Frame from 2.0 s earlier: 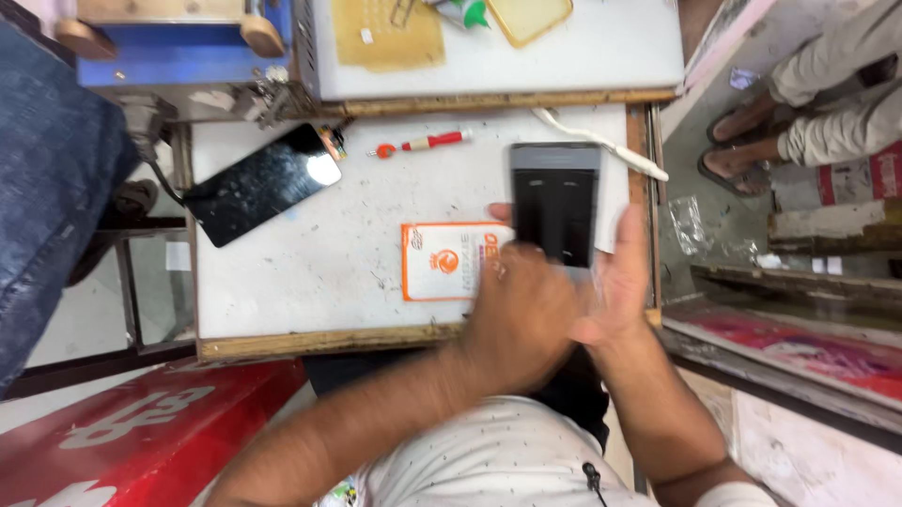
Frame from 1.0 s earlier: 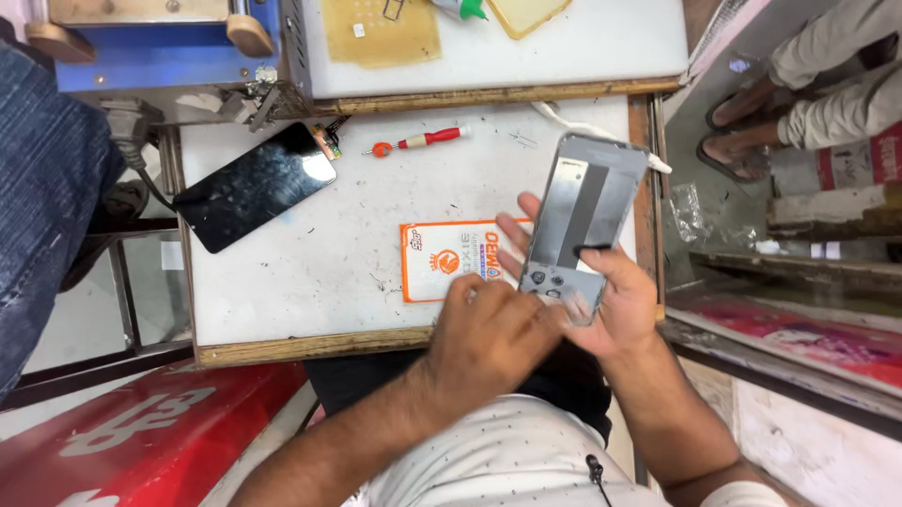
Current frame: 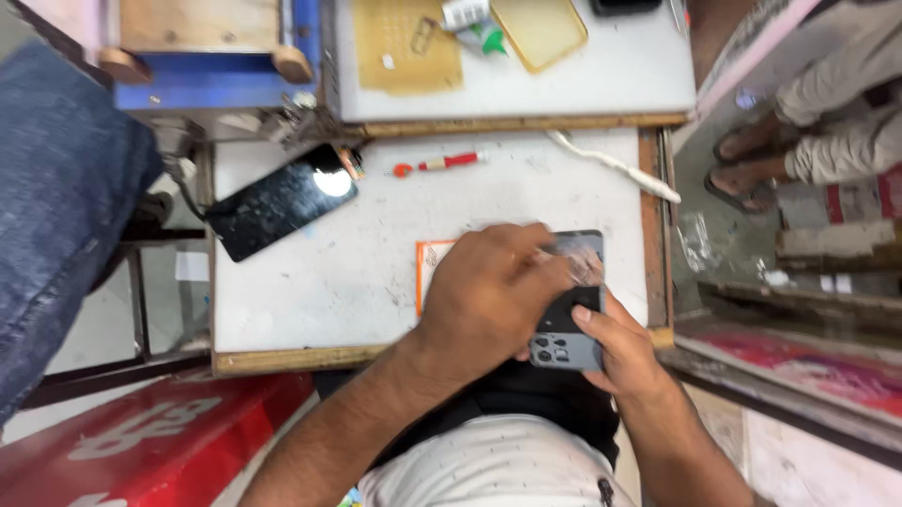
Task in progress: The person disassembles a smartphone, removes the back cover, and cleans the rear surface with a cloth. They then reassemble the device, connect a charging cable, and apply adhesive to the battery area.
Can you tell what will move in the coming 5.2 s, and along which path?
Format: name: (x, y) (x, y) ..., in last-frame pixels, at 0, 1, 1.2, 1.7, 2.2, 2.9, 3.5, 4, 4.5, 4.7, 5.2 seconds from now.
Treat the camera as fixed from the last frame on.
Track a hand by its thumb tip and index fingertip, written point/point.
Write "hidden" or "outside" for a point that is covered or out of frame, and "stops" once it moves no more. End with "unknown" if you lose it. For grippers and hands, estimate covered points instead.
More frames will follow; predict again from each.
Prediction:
smartphone back cover: (569, 299) (582, 257) (575, 262) (588, 255) (612, 250) (627, 220) (668, 205) (627, 214) (583, 239) (620, 224) (664, 209)
small pink patterned cloth: (581, 265) (517, 270) (530, 234) (533, 323) (549, 330) (489, 363) (520, 381) (516, 347) (537, 284) (519, 358) (518, 386)
left hand: (527, 225)/(536, 206) (517, 276)/(510, 278) (531, 237)/(531, 236) (537, 301)/(530, 299) (556, 284)/(549, 282) (496, 325)/(495, 318) (535, 344)/(525, 345) (527, 307)/(521, 302) (534, 246)/(525, 248) (527, 320)/(521, 314) (521, 334)/(520, 323)
right hand: (583, 313)/(544, 263) (601, 258)/(591, 226) (581, 268)/(571, 237) (596, 261)/(588, 235) (611, 256)/(603, 227) (641, 226)/(631, 193) (662, 220)/(658, 190) (626, 226)/(623, 192) (590, 247)/(580, 217) (637, 230)/(626, 201) (665, 224)/(661, 184)

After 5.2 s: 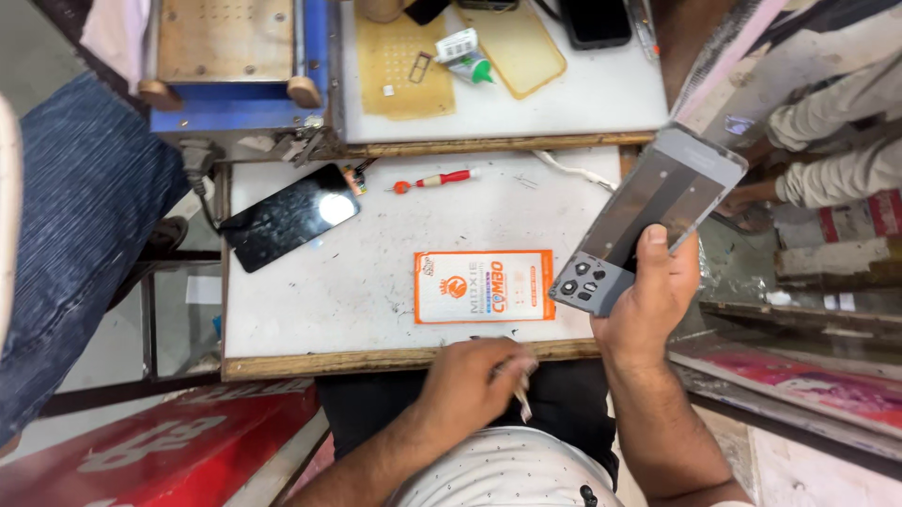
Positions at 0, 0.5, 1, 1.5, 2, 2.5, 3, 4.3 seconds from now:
smartphone back cover: (645, 221) (595, 253) (593, 234) (619, 246) (623, 252) (627, 252) (617, 261) (612, 252)
small pink patterned cloth: (521, 394) (497, 326) (516, 322) (538, 317) (522, 308) (521, 314) (525, 314) (490, 358)
left hand: (522, 344)/(521, 335) (490, 308)/(484, 293) (490, 308)/(501, 292) (523, 333)/(529, 312) (535, 340)/(543, 317) (529, 342)/(539, 327) (534, 341)/(546, 321) (480, 343)/(488, 337)
right hand: (646, 234)/(641, 199) (641, 260)/(566, 221) (661, 242)/(574, 215) (680, 287)/(593, 221) (682, 289)/(594, 228) (683, 288)/(595, 236) (669, 298)/(584, 236) (685, 259)/(600, 229)

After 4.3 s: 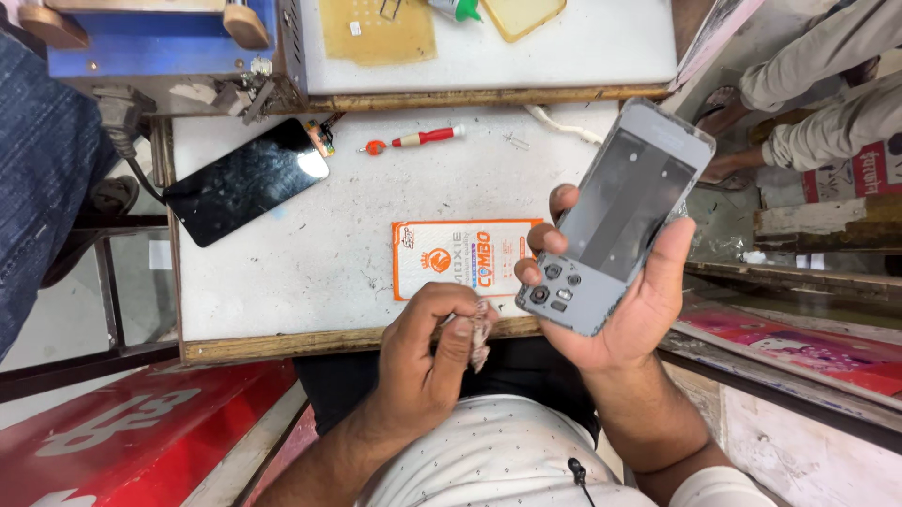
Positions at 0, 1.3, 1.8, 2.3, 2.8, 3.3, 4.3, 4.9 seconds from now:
smartphone back cover: (616, 217) (436, 219) (431, 203) (552, 240) (491, 245) (482, 266) (494, 312) (508, 311)
small pink patterned cloth: (476, 335) (247, 217) (247, 217) (247, 217) (340, 315) (321, 290) (274, 230) (274, 230)
left hand: (465, 318)/(473, 310) (397, 282)/(412, 253) (406, 277)/(409, 245) (320, 229)/(303, 198) (332, 274)/(322, 282) (460, 208)/(455, 199) (449, 262)/(443, 247) (364, 221)/(359, 192)
right hand: (695, 227)/(605, 191) (508, 353)/(487, 341) (728, 243)/(748, 218) (611, 218)/(521, 197) (537, 202)/(454, 209) (524, 235)/(445, 260) (532, 288)/(456, 298) (553, 285)/(468, 289)

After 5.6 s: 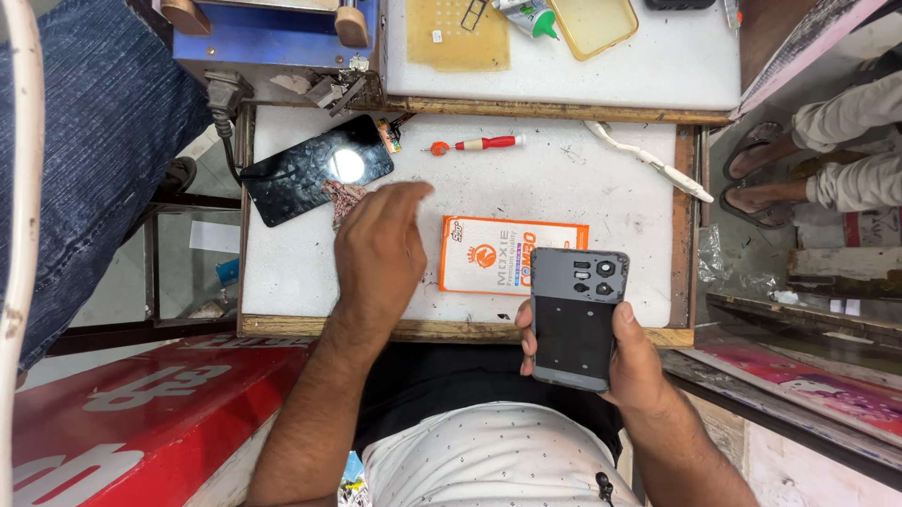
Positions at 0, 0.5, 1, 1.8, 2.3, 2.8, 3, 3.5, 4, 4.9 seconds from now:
smartphone back cover: (575, 318) (570, 320) (537, 318) (453, 238) (465, 255) (479, 262) (447, 231) (507, 257) (516, 261) (507, 379)
left hand: (418, 203)/(417, 188) (529, 282)/(519, 294) (513, 305)/(519, 295) (446, 243)/(503, 236) (489, 267)/(496, 251) (490, 268)/(489, 245) (458, 241)/(454, 216) (489, 269)/(487, 241) (368, 273)/(344, 233) (490, 373)/(560, 346)
right hand: (628, 303)/(537, 289) (624, 298)/(523, 306) (580, 307)/(525, 272) (539, 290)/(527, 284) (558, 277)/(549, 281) (527, 295)/(529, 299) (518, 343)/(519, 348) (532, 297)/(528, 292) (544, 298)/(540, 306) (602, 313)/(599, 315)

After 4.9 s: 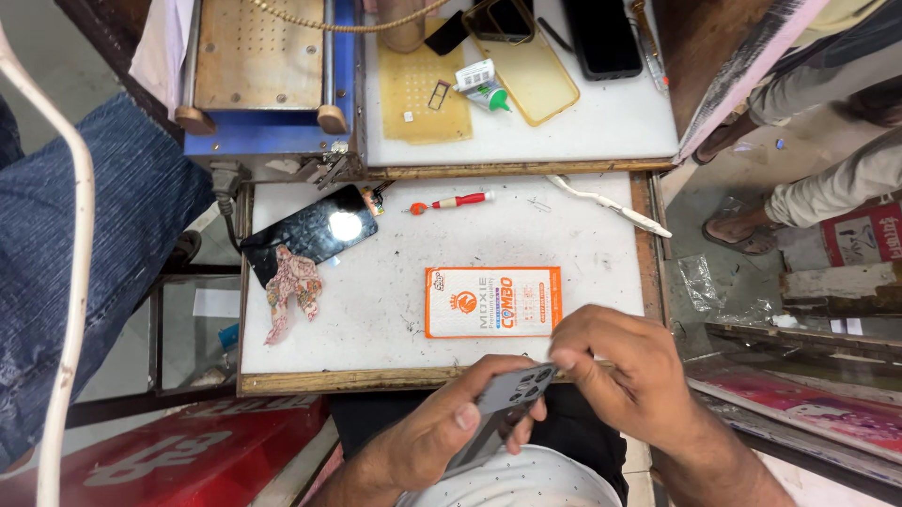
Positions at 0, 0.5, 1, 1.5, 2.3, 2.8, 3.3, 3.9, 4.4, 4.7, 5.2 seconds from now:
smartphone back cover: (490, 415) (499, 377) (493, 357) (504, 363) (500, 357) (514, 332) (501, 328) stops
small pink patterned cloth: (292, 289) (292, 289) (292, 289) (292, 289) (292, 289) (310, 286) (499, 288) (493, 314) (498, 285) (500, 283) (515, 289)
left hand: (471, 409)/(540, 382) (463, 343)/(529, 330) (452, 319)/(530, 329) (473, 344)/(519, 330) (460, 347)/(506, 307) (319, 283)/(288, 262) (500, 314)/(504, 297) (487, 307)/(488, 290) (496, 312)/(504, 291) stops
right hand: (572, 347)/(572, 350) (574, 317)/(560, 331) (550, 333)/(527, 331) (522, 346)/(530, 332) (522, 350)/(535, 333) (525, 313)/(508, 285) (508, 313)/(498, 284) stops

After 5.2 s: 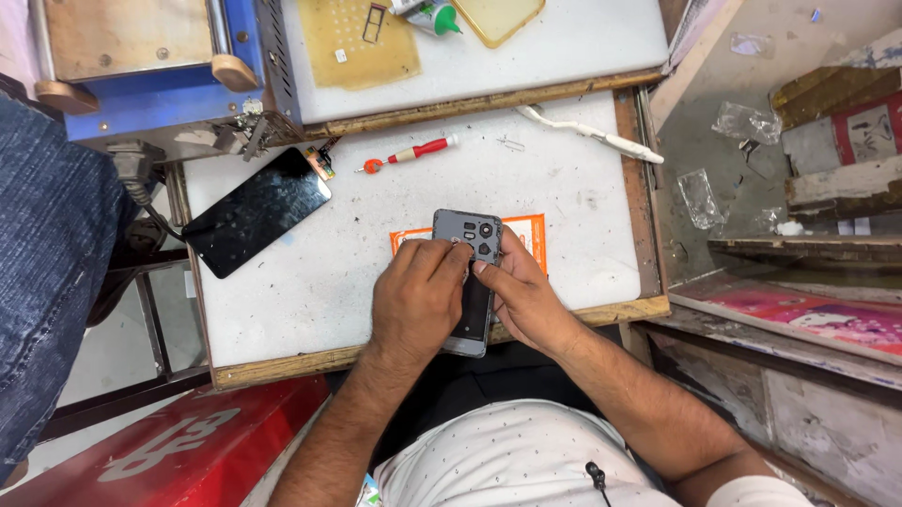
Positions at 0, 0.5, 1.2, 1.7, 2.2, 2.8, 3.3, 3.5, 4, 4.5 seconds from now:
small pink patterned cloth: (462, 248) (441, 250) (438, 284) (434, 294) (458, 281) (458, 278) (459, 277) (458, 276) (456, 273) (465, 281)
red and white screwdriver: (409, 154) (409, 154) (409, 154) (409, 154) (413, 311) (433, 311) (425, 310) (428, 310) (431, 306) (421, 308)
left hand: (457, 264)/(464, 244) (452, 264)/(454, 245) (440, 265)/(441, 253) (389, 185)/(378, 152) (443, 291)/(428, 285) (456, 288)/(446, 280) (453, 287)/(441, 285) stops
right hand: (477, 265)/(465, 228) (475, 266)/(463, 231) (475, 268)/(461, 236) (459, 282)/(459, 238) (463, 277)/(461, 244) (468, 276)/(464, 252) (467, 275)/(464, 253) (465, 276)/(464, 251) (464, 276)/(462, 253) (477, 266)/(463, 247)

